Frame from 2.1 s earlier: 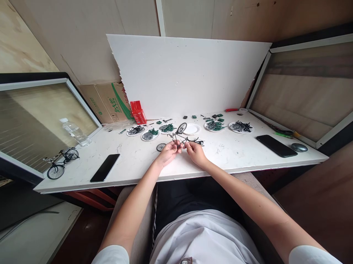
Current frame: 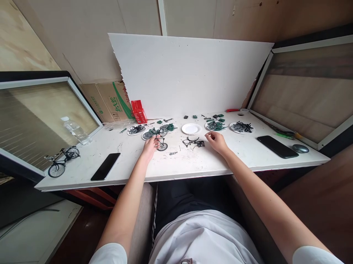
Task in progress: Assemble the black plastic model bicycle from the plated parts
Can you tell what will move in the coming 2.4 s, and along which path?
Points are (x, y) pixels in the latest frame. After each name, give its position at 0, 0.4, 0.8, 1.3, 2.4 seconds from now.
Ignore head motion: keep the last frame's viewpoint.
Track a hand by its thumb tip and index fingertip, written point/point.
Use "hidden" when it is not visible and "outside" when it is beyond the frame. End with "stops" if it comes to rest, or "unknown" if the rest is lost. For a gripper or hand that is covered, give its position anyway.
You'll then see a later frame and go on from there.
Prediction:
left hand: (156, 135)/(159, 137) (158, 138)/(160, 139) (160, 140)/(161, 141) (161, 144)/(161, 142) (163, 142)/(160, 142)
right hand: (205, 135)/(207, 138) (201, 138)/(202, 141) (199, 139)/(202, 142) (199, 139)/(201, 143) (198, 142)/(198, 145)

